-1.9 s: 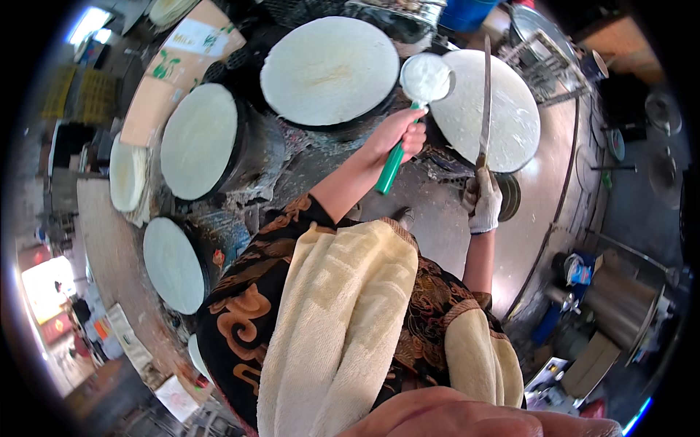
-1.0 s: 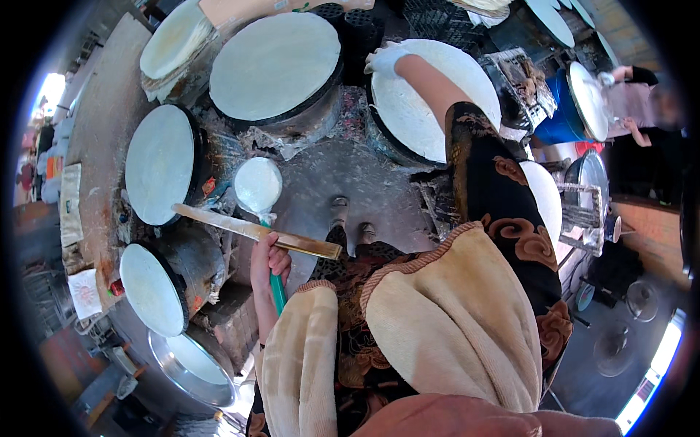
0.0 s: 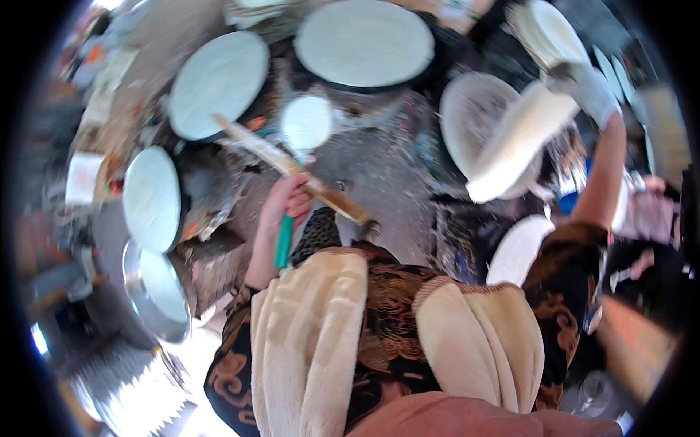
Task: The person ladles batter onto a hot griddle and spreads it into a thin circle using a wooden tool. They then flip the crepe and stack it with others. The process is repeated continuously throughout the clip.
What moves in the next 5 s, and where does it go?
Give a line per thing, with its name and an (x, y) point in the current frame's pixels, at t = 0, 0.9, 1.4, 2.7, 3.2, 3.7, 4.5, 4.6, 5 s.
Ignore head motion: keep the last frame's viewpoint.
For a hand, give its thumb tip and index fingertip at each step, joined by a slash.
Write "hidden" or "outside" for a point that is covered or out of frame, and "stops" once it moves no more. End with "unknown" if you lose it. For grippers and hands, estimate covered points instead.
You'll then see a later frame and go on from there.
metal ladle with green handle: (300, 158) (183, 132) (173, 118) (230, 30) (437, 122) (511, 164) (514, 99) (508, 94) (497, 87)
long flat wooden spreader: (293, 169) (177, 143) (169, 126) outside (445, 148) (506, 201) (508, 132) (508, 141) (503, 123)
thin round crepe: (518, 140) outside outside outside stops
left hand: (303, 174)/(293, 188) (189, 143)/(187, 147) (178, 125)/(178, 123) (222, 40)/(231, 45) (439, 120)/(436, 127) (512, 166)/(507, 167) (494, 91)/(515, 94) (487, 86)/(508, 89) (475, 84)/(497, 84)
right hand: (552, 85)/(552, 73) outside outside (343, 55)/(355, 46) (429, 195)/(409, 192) (479, 220)/(468, 216) (480, 141)/(479, 145) (482, 162)/(481, 165) (476, 142)/(471, 142)

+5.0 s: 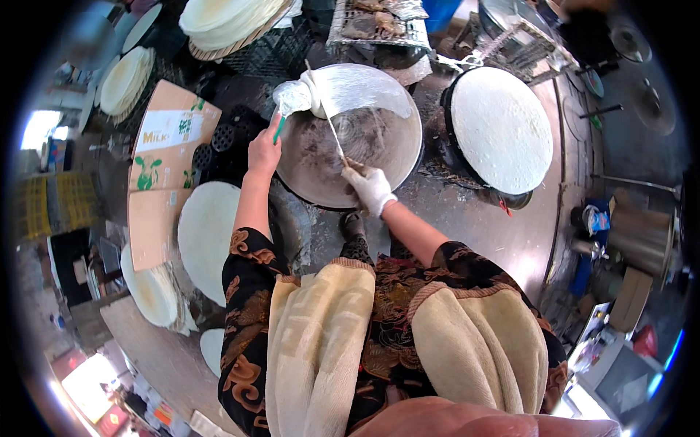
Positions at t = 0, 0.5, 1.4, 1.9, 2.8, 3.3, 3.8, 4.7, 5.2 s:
metal ladle with green handle: (284, 111) (273, 145) (295, 199) (331, 224) (232, 317) (220, 325) (219, 344) (223, 334) (234, 317)
long flat wooden spreader: (329, 123) (332, 136) (320, 135) (322, 144) (335, 157) (392, 164) (359, 175) (347, 162) (374, 142)
left hand: (278, 137)/(280, 112) (274, 170)/(267, 145) (307, 221)/(290, 206) (340, 247)/(326, 230) (243, 321)/(250, 319) (224, 329)/(246, 336) (217, 346)/(240, 355) (230, 343)/(237, 337) (240, 328)/(245, 312)
right hand: (347, 171)/(346, 167) (373, 170)/(372, 170) (380, 133)/(374, 127) (376, 118)/(372, 115) (383, 110)/(382, 110) (457, 192)/(452, 186) (401, 222)/(406, 211) (395, 192)/(398, 187) (419, 171)/(422, 165)

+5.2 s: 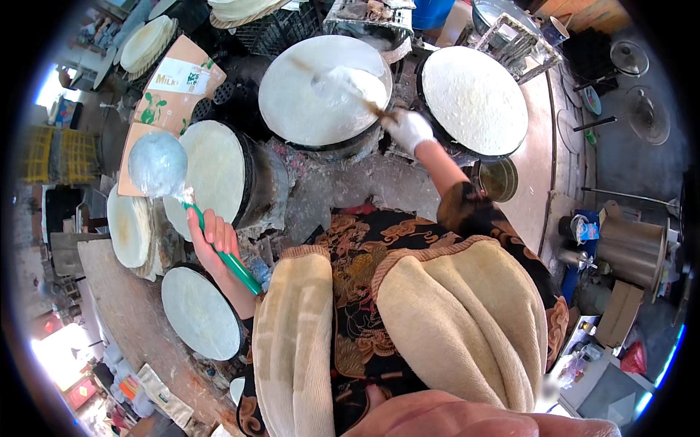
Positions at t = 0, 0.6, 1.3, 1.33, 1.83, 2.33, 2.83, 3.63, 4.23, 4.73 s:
metal ladle with green handle: (186, 200) (194, 198) (251, 173) (250, 173) (268, 160) (292, 112) (303, 105) (247, 217) (255, 353) (279, 372)
long flat wooden spreader: (348, 93) (357, 98) (355, 85) (367, 82) (378, 65) (372, 90) (324, 99) (253, 150) (259, 371) (288, 388)
left hand: (188, 213)/(197, 198) (194, 209)/(211, 227) (244, 182)/(252, 198) (244, 183)/(252, 196) (271, 165)/(277, 166) (297, 111)/(297, 117) (312, 102)/(313, 107) (246, 200)/(255, 213) (265, 346)/(275, 354) (285, 372)/(299, 376)
right hand: (386, 120)/(391, 120) (404, 122)/(409, 121) (367, 103)/(363, 100) (375, 105)/(372, 101) (384, 96)/(381, 92) (383, 127)/(381, 121) (349, 130)/(347, 128) (301, 165)/(298, 162) (266, 170)/(265, 171) (250, 153)/(254, 157)

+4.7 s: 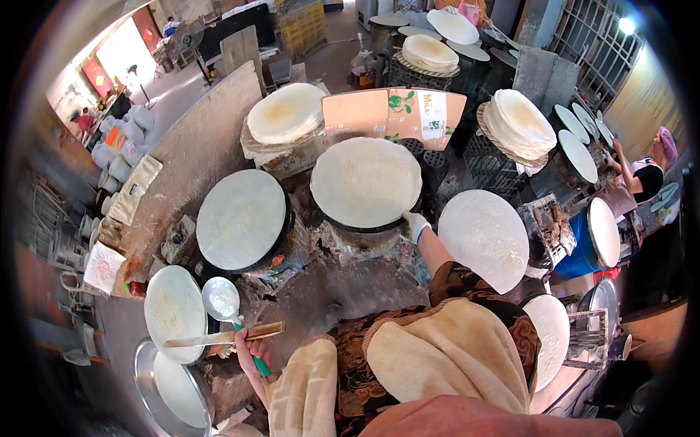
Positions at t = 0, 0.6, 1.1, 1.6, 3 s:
metal ladle with green handle: (236, 323) (226, 347) (232, 398) (200, 420) (169, 289)
long flat wooden spreader: (224, 336) (221, 360) (233, 412) (202, 433) (164, 300)
thin round crepe: (175, 312) (175, 312) (175, 312) (176, 318) (285, 113)
left hand: (239, 329)/(242, 343) (232, 349)/(236, 362) (238, 398)/(244, 408) (207, 422)/(213, 430) (172, 298)/(173, 301)
right hand: (402, 210)/(400, 215) (414, 214)/(404, 218) (280, 301)/(281, 305) (211, 336)/(203, 332) (318, 104)/(322, 109)

